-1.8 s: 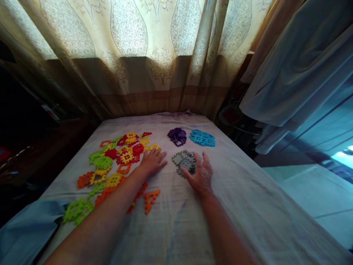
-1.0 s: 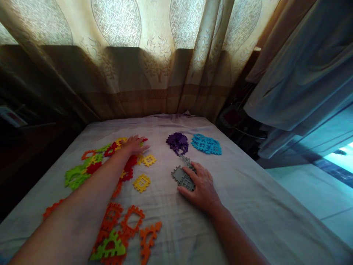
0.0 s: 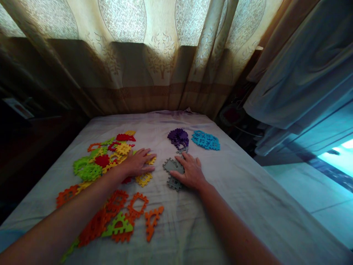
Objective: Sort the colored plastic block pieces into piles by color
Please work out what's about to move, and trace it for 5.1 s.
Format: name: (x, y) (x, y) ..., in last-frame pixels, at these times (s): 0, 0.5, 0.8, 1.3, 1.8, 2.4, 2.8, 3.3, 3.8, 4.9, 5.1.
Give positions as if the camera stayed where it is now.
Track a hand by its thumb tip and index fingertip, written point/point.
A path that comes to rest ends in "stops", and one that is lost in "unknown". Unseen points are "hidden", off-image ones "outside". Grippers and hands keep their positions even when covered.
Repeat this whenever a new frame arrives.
pile of gray block pieces: (173, 170) (165, 173) (156, 165) (148, 151) (149, 143) (152, 143) (150, 139) (151, 135) (154, 138) stops
heap of mixed red, yellow and green block pieces: (108, 171) (103, 177) (100, 178) (100, 178) (100, 178) (100, 178) (100, 178) (100, 178) (100, 178) (116, 198) (115, 198)
left hand: (154, 169)/(156, 156) (147, 173)/(149, 162) (144, 171)/(147, 162) (142, 169)/(143, 159) (142, 169)/(145, 161) (142, 169)/(144, 161) (142, 169)/(144, 161) (142, 169)/(145, 162) (130, 156)/(132, 163) (122, 161)/(122, 157) (101, 169)/(99, 164)
right hand: (171, 172)/(175, 157) (160, 181)/(165, 161) (152, 165)/(159, 154) (149, 142)/(154, 138) (156, 136)/(156, 135) (160, 157)/(158, 153) (149, 152)/(151, 141) (142, 149)/(139, 144) (117, 140)/(121, 132) (134, 179)/(130, 165) (150, 178)/(148, 168)

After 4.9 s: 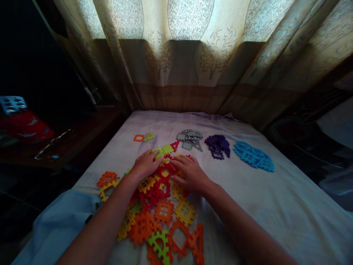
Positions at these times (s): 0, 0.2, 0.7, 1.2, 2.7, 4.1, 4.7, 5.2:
heap of mixed red, yellow and green block pieces: (155, 190) (154, 191) (162, 201) (159, 215) (158, 222) stops
orange triangle piece: (197, 242) (197, 242) (197, 242) (197, 242) (249, 213) (255, 226) stops
orange square frame piece: (179, 238) (179, 238) (179, 238) (179, 238) (179, 238) (273, 225) (286, 254) (286, 254)
left hand: (160, 155)/(158, 151) (142, 158)/(140, 153) (159, 197)/(150, 177) (158, 233)/(155, 206) (112, 224)/(119, 202) (120, 224)/(124, 206) (151, 237)/(155, 218) (156, 246)/(157, 237)
right hand: (172, 177)/(169, 161) (188, 180)/(185, 168) (208, 203)/(202, 191) (207, 258)/(203, 230) (251, 220)/(250, 213) (260, 217)/(260, 215) (202, 249)/(194, 239) outside/(171, 262)

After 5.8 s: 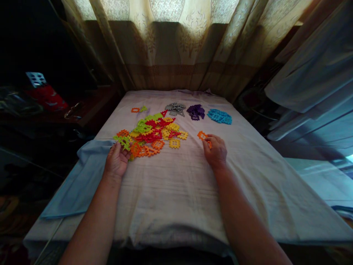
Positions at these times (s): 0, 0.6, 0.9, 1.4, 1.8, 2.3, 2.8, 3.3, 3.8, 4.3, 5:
orange square lattice piece: (204, 137) (216, 144) (215, 144) hidden hidden hidden hidden hidden hidden hidden hidden
orange square grid piece: (136, 150) (136, 150) (136, 150) (144, 151) (165, 160) (212, 142) (215, 144) hidden hidden hidden hidden
small orange triangle piece: (152, 152) (152, 152) (152, 152) (152, 152) (152, 152) (152, 152) (152, 152) (156, 155) (166, 157) (211, 143) (212, 141)
left hand: (120, 141)/(122, 143) (123, 148)/(122, 144) (131, 147)/(131, 149) (146, 152)/(146, 152) (161, 159)/(159, 158) (143, 151)/(143, 149) (150, 158)/(147, 147) (153, 158)/(153, 149) (163, 161)/(161, 150) (146, 157)/(143, 150) (150, 158)/(146, 152)
right hand: (204, 141)/(202, 142) (216, 143)/(215, 141) (215, 143)/(213, 141) (220, 140)/(217, 136) (169, 160)/(167, 158) (217, 138)/(215, 144) (225, 142)/(225, 142) (193, 147)/(190, 146) (170, 158)/(168, 155) (215, 138)/(215, 140) (201, 141)/(199, 142)

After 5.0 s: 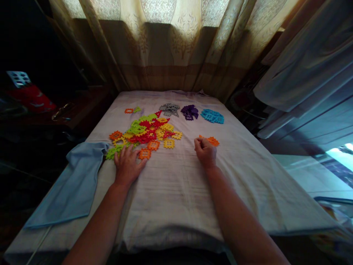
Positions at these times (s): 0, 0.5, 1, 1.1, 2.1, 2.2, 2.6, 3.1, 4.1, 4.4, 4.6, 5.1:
orange square window piece: (145, 154) (158, 159) (178, 141) (191, 134) (208, 138) (209, 138) (208, 138) hidden hidden hidden hidden hidden
orange square frame piece: (153, 146) (153, 146) (153, 146) (153, 146) (153, 146) (153, 146) (153, 146) (153, 146) (185, 131) (204, 132) (203, 136) hidden
left hand: (144, 159)/(140, 153) (156, 163)/(153, 155) (155, 161)/(153, 154) (154, 161)/(153, 153) (151, 160)/(152, 155) stops
right hand: (195, 141)/(193, 142) (166, 159)/(163, 155) (183, 145)/(181, 145) (194, 140)/(193, 138) (210, 137)/(207, 140) (209, 135)/(206, 139) (204, 137)/(202, 142) (177, 149)/(174, 149) (189, 133)/(186, 136) (210, 133)/(207, 135) (211, 134)/(210, 131) (194, 140)/(191, 137)

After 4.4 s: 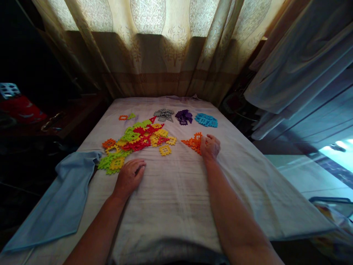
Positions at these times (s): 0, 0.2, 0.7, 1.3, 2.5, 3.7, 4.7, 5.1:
orange toothed piece: (109, 144) (109, 144) (109, 144) (109, 144) (109, 144) (109, 144) (110, 142) (146, 133)
left hand: (144, 167)/(146, 165) (144, 168)/(146, 166) (143, 167)/(146, 165) (150, 159)/(146, 147) (129, 156)/(130, 153) (143, 161)/(145, 154) (112, 142)/(107, 141) (143, 133)/(144, 131)
right hand: (204, 138)/(201, 140) (205, 139)/(204, 136) (188, 146)/(186, 142) (184, 148)/(181, 146) (185, 149)/(181, 146) (210, 143)/(209, 145) stops

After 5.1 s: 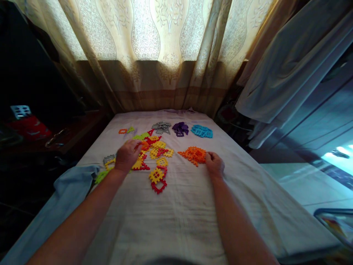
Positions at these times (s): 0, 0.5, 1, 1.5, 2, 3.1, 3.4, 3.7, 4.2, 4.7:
orange toothed piece: (143, 146) (197, 152) hidden hidden hidden hidden hidden hidden hidden hidden
pile of orange block pieces: (195, 155) (199, 156) (195, 153) (206, 147) (212, 141) stops
left hand: (140, 146)/(141, 144) (188, 156)/(189, 151) (158, 170)/(159, 164) (154, 170)/(156, 164) stops
right hand: (207, 154)/(205, 154) (209, 152)/(206, 152) (181, 156)/(182, 148) (194, 147)/(194, 146) (198, 139)/(199, 138) (200, 138)/(201, 137) (192, 138)/(193, 135) (192, 135)/(194, 134) (186, 151)/(185, 147) (163, 172)/(161, 166)

